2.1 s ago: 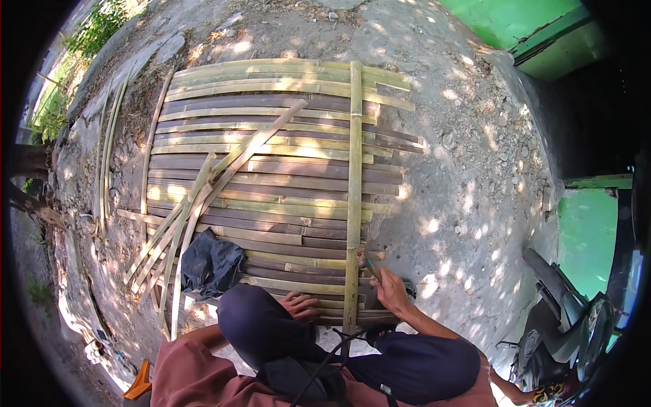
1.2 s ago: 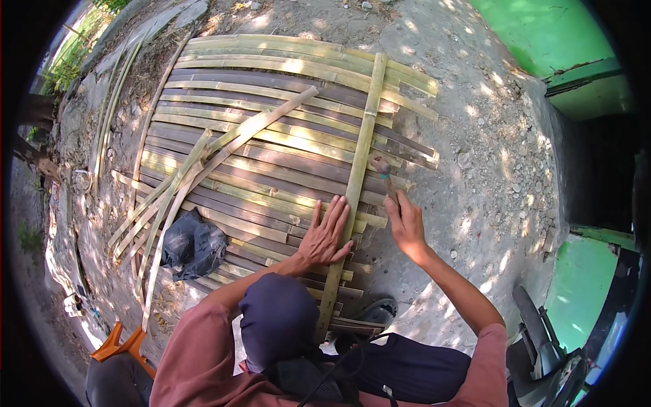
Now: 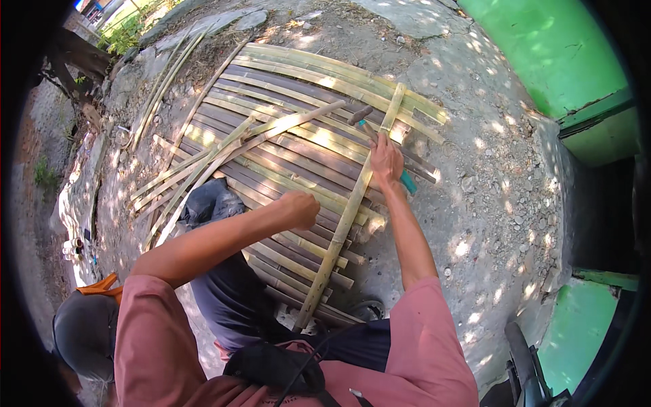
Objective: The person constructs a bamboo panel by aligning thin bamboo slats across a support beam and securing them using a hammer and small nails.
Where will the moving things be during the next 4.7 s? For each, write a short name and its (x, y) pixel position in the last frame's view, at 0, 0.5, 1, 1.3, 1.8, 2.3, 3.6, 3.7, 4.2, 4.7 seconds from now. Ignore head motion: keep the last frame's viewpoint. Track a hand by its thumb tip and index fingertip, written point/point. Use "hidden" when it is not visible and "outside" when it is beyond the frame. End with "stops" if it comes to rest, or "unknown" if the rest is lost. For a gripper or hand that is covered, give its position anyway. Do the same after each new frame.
hammer with teal grip: (382, 150) (423, 155) (405, 220) (372, 249) (367, 244) (382, 256) (385, 270) (386, 270) (385, 266) (392, 281)
left hand: (310, 221)/(305, 214) (341, 253)/(325, 230) (346, 258)/(327, 232) (349, 259)/(330, 233) (351, 259)/(333, 235) (349, 258)/(332, 237) (339, 257)/(326, 234) stops
right hand: (370, 139)/(379, 138) (416, 147)/(422, 146) (402, 220)/(404, 215) (370, 252)/(371, 248) (367, 254)/(372, 250) (379, 264)/(381, 264) (377, 271)/(381, 264) (376, 275)/(380, 266) (376, 269)/(382, 265) (382, 286)/(387, 279)

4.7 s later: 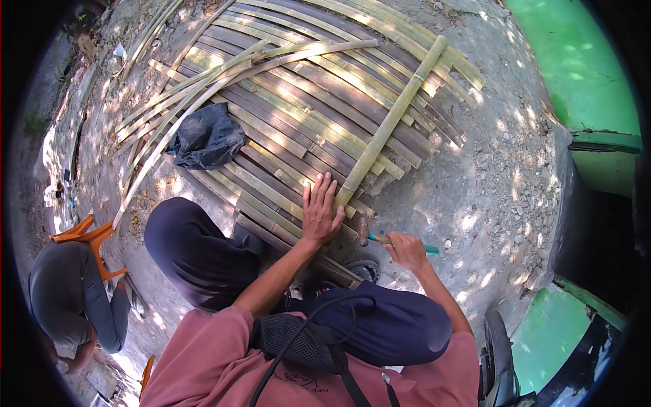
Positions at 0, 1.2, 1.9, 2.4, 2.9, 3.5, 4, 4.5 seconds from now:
hammer with teal grip: (395, 242) (398, 241) (391, 222) (385, 219) (394, 193) (395, 198) (403, 257) (427, 257)
left hand: (341, 207)/(335, 180) (334, 207)/(336, 187) (335, 209)/(339, 186) (337, 208)/(338, 183) (338, 209)/(339, 183) (341, 208)/(342, 185) (332, 210)/(334, 187) (192, 137)/(195, 133)
right hand: (384, 245)/(389, 239) (388, 246)/(390, 239) (379, 221)/(387, 217) (376, 215)/(382, 213) (385, 195)/(390, 198) (388, 200)/(391, 208) (397, 258)/(398, 268) (421, 255)/(420, 267)

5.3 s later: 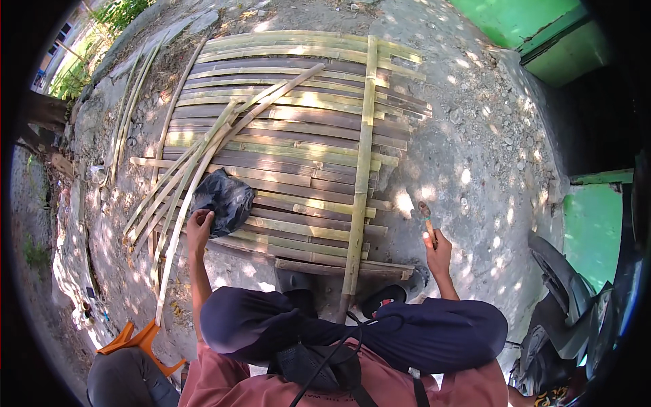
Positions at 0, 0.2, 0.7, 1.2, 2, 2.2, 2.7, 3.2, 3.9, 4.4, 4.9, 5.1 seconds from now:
hammer with teal grip: (431, 231) (428, 231) (430, 235) (423, 232) (423, 233) (422, 232) (422, 231) (413, 214) (391, 198) (386, 192) stops
bunch of small nails: hidden hidden hidden hidden hidden (194, 207) (162, 199) (274, 249) (360, 196) (357, 194) (329, 180) (333, 180)
left hand: (209, 211)/(209, 211) (200, 204)/(198, 200) (214, 202)/(213, 197) (209, 197)/(201, 195) (204, 202)/(200, 203) (197, 207)/(194, 206) (161, 200)/(158, 199) (259, 252)/(269, 245) (360, 199)/(357, 178) (363, 199)/(357, 169) (335, 201)/(331, 175) (337, 203)/(334, 182)
right hand: (424, 232)/(429, 241) (422, 232)/(426, 241) (424, 236)/(429, 245) (418, 235)/(422, 244) (418, 235)/(422, 244) (418, 234)/(422, 243) (417, 233)/(421, 241) (403, 220)/(410, 224) (377, 200)/(381, 200) (367, 194)/(375, 195) (369, 192)/(378, 190) (369, 192)/(378, 189)

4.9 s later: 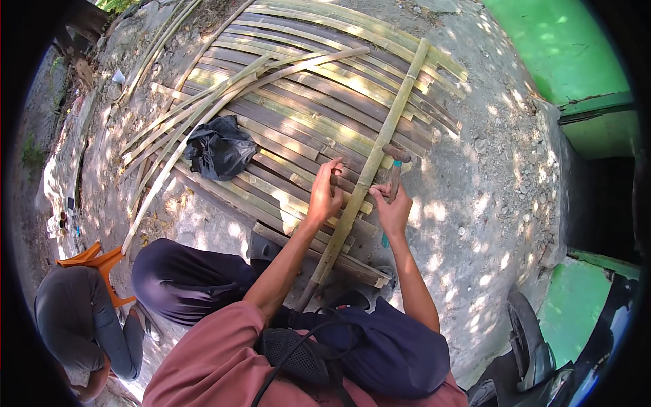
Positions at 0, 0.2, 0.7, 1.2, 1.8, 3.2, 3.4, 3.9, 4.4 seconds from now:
hammer with teal grip: (393, 190) (393, 190) (385, 189) (383, 187) (381, 185) (384, 219) (377, 219) (388, 218) (407, 225)
left hand: (337, 186)/(342, 158) (338, 189)/(343, 167) (363, 202)/(358, 183) (363, 201)/(358, 185) (364, 194)/(357, 191) (358, 195)/(354, 195) (357, 194)/(353, 195) (366, 194)/(355, 196) (366, 194)/(355, 196)
right hand: (374, 188)/(383, 189) (374, 189)/(384, 189) (369, 191)/(377, 191) (368, 191)/(376, 190) (365, 189)/(374, 190) (381, 224)/(382, 218) (375, 225)/(377, 221) (383, 222)/(385, 220) (403, 215)/(402, 219)

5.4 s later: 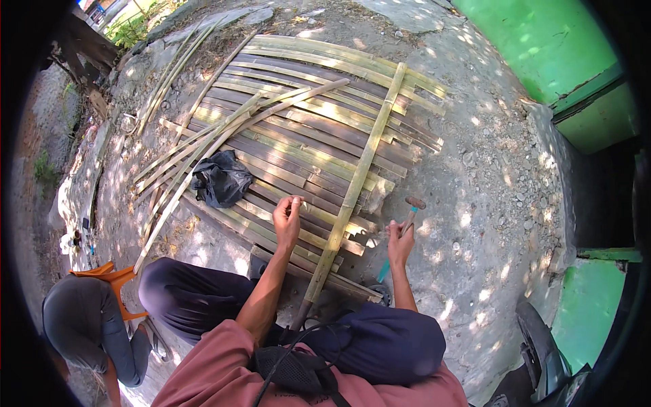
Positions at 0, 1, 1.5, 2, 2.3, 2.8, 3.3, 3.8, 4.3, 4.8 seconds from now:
hammer with teal grip: (401, 236) (409, 245) (416, 243) stops
left hand: (297, 197)/(301, 203) (292, 271)/(301, 277) (290, 272)/(299, 277) (294, 273)/(302, 280) (295, 274)/(303, 280) (296, 273)/(303, 280) (298, 272)/(306, 279) (306, 272)/(311, 278) (316, 225)/(321, 223) (349, 205)/(354, 200)
right hand: (396, 221)/(398, 226) (393, 224)/(402, 215) (399, 195)/(400, 190) (403, 180)/(399, 174) (395, 220)/(393, 213) (386, 218)/(394, 205) (371, 206)/(375, 188) (377, 208)/(381, 196) (382, 238)/(384, 228) (376, 238)/(376, 228)

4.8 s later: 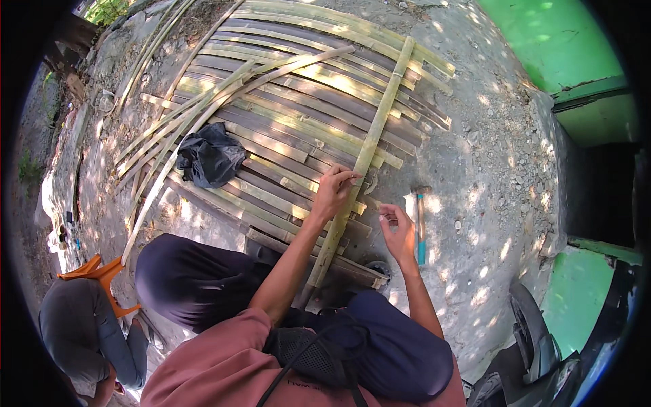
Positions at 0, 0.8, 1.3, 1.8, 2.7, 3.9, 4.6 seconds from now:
hammer with teal grip: (420, 223) (420, 223) (420, 223) (420, 223) (422, 220) (371, 220) (372, 223)
small nail: (376, 205) (361, 191) (359, 194) (353, 195) stops
left hand: (353, 181)/(359, 175) (332, 171)/(336, 161) (321, 168)/(323, 161) (349, 199)/(351, 186) (357, 197)/(350, 195) stops
right hand: (382, 217)/(382, 207) (365, 193)/(366, 190) (361, 198)/(363, 195) (357, 199)/(358, 194) (405, 204)/(415, 195) (369, 227)/(372, 217) (368, 229)/(372, 219)

